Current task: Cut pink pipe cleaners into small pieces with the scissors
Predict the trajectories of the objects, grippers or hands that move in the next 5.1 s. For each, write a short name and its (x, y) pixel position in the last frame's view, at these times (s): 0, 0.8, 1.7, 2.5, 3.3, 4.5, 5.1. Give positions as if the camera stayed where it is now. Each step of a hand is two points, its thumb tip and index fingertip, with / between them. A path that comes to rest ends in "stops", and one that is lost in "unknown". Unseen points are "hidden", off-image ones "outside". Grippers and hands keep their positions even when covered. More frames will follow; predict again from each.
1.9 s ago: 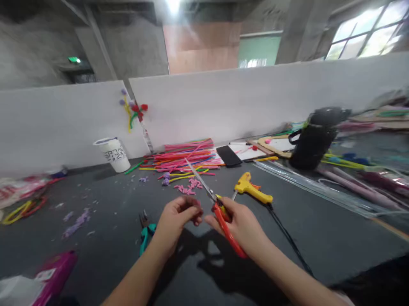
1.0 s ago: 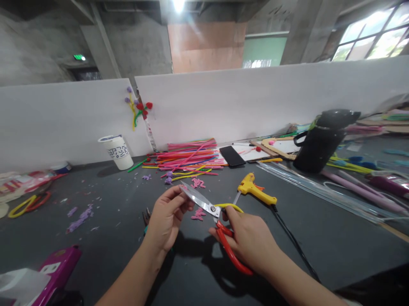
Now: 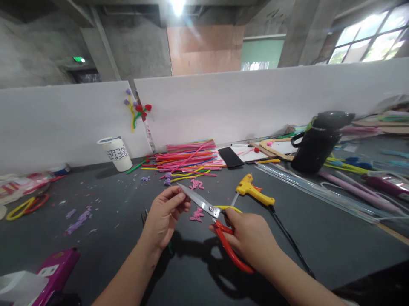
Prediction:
scissors with red and yellow handles: (215, 212) (221, 207) (216, 212) (214, 213) (221, 210) stops
small pink pipe cleaner piece: (185, 193) (213, 223) (189, 194) (183, 192) (189, 192) (213, 218) (214, 218)
left hand: (187, 193)/(185, 191) (215, 228)/(217, 227) (190, 197)/(188, 197) (187, 196)/(187, 194) (191, 195)/(190, 196) (214, 222)/(211, 222) (215, 222)/(215, 220)
right hand: (213, 227)/(227, 228) (216, 222)/(219, 223) (216, 228)/(223, 220) (212, 226)/(223, 221) (216, 219)/(227, 224) (217, 219)/(218, 217) (214, 217)/(216, 219)

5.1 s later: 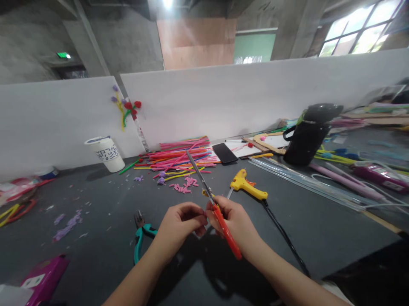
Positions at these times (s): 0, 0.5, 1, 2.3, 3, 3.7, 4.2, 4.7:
scissors with red and yellow handles: (214, 205) (208, 211) (210, 212) (209, 211) (222, 198) (213, 206) (209, 210) (209, 210)
small pink pipe cleaner piece: (206, 216) (174, 190) (174, 190) (173, 190) (205, 215) (190, 204) (176, 190) (174, 189)
left hand: (208, 219)/(208, 218) (177, 193)/(176, 191) (178, 194)/(178, 190) (174, 193)/(175, 190) (206, 215)/(209, 224) (194, 202)/(194, 205) (179, 194)/(179, 191) (178, 193)/(180, 192)
right hand: (207, 214)/(209, 216) (204, 228)/(216, 218) (209, 224)/(221, 221) (208, 225)/(220, 223) (209, 209)/(210, 213) (207, 218)/(212, 213) (209, 222)/(217, 217) (210, 223)/(217, 217)

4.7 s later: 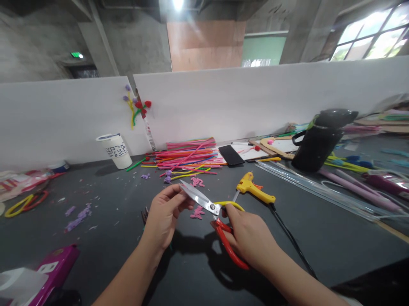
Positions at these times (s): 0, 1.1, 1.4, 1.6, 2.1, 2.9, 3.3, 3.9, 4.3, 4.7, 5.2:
scissors with red and yellow handles: (215, 211) (215, 211) (219, 208) (225, 207) (225, 206) (224, 203) (223, 204) (216, 211) (216, 212) (225, 206) (223, 201)
small pink pipe cleaner piece: (183, 188) (184, 189) (187, 190) (196, 197) (214, 219) (214, 215) (197, 202) (187, 189) (187, 190) (196, 195) (214, 218)
left hand: (188, 192)/(190, 191) (187, 192)/(187, 190) (188, 191)/(187, 191) (201, 201)/(201, 204) (215, 226)/(216, 223) (212, 220)/(217, 224) (204, 204)/(204, 208) (191, 194)/(192, 195) (190, 194)/(192, 194) (201, 199)/(203, 203) (217, 218)/(217, 218)
right hand: (217, 224)/(224, 218) (216, 226)/(225, 222) (220, 219)/(230, 220) (219, 215)/(227, 219) (217, 220)/(219, 221) (218, 215)/(221, 217) (215, 215)/(223, 213) (216, 224)/(223, 220) (216, 224)/(224, 222) (217, 215)/(226, 222) (213, 213)/(217, 216)

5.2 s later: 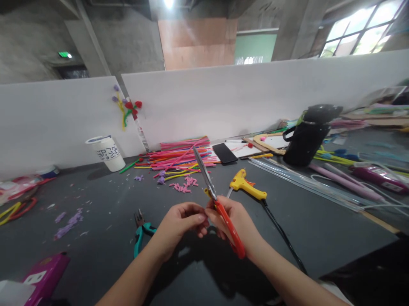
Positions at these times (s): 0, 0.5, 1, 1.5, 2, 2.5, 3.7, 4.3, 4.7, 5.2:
scissors with red and yellow handles: (215, 200) (210, 208) (209, 211) (212, 211) (216, 206) (210, 214) (210, 214) (222, 200) (215, 199) (223, 191)
small pink pipe cleaner piece: (206, 217) (180, 191) (177, 192) (180, 191) (191, 199) (175, 189) (172, 189) (197, 208) (205, 218) (203, 214)
left hand: (208, 217)/(209, 217) (183, 196)/(183, 196) (181, 194)/(181, 193) (182, 195)/(184, 193) (194, 201)/(195, 204) (180, 197)/(181, 196) (177, 199)/(178, 195) (200, 209)/(200, 216) (205, 216)/(210, 225) (207, 217)/(204, 219)
right hand: (205, 212)/(209, 215) (206, 222)/(214, 216) (208, 223)/(215, 219) (207, 223)/(218, 225) (206, 217)/(213, 218) (208, 231)/(215, 227) (209, 227)/(221, 224) (208, 210)/(214, 216) (205, 214)/(209, 217) (211, 203)/(212, 209)

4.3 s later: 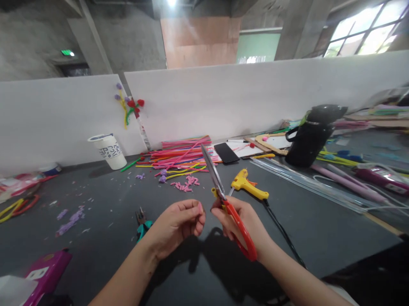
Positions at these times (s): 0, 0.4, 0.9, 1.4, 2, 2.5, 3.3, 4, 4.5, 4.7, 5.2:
scissors with red and yellow handles: (224, 199) (217, 198) (225, 190) (218, 198) (210, 208) (204, 211) (204, 211) (205, 210) (221, 196) (222, 193) (218, 192)
small pink pipe cleaner piece: (199, 207) (207, 216) (205, 213) (207, 209) (177, 188) (170, 186) (170, 186) (170, 185) (188, 205) (190, 211) hidden
left hand: (202, 207)/(202, 215) (207, 215)/(211, 224) (209, 216)/(205, 218) (208, 212)/(209, 218) (179, 194)/(179, 195) (172, 191)/(174, 192) (172, 189)/(176, 190) (172, 189)/(175, 189) (190, 202)/(192, 206) (187, 210)/(191, 211) (184, 193)/(187, 195)
right hand: (210, 209)/(216, 215) (207, 213)/(210, 216) (213, 202)/(214, 208) (207, 212)/(210, 212) (209, 220)/(218, 215) (202, 222)/(212, 219) (204, 222)/(213, 221) (202, 223)/(214, 223) (213, 204)/(223, 206) (215, 201)/(226, 204) (214, 199)/(223, 201)

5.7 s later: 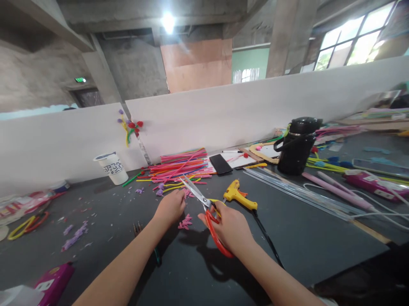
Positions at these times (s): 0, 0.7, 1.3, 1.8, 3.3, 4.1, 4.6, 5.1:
scissors with red and yellow handles: (208, 206) (203, 213) (203, 218) (203, 221) (206, 218) (204, 213) stops
small pink pipe cleaner piece: (186, 195) (195, 222) (172, 202) (168, 202) (171, 202) (195, 228) (196, 230) (198, 226)
left hand: (183, 201)/(186, 201) (197, 225)/(196, 228) (175, 207)/(176, 210) (170, 205)/(171, 204) (171, 204)/(171, 206) (197, 231)/(199, 235) (198, 234)/(200, 238) (198, 229)/(197, 231)
right hand: (203, 214)/(212, 213) (200, 226)/(201, 228) (204, 232)/(210, 226) (202, 233)/(212, 229) (202, 228)/(215, 230) (194, 228)/(200, 228) (196, 227)/(199, 227) (199, 226)/(203, 226)

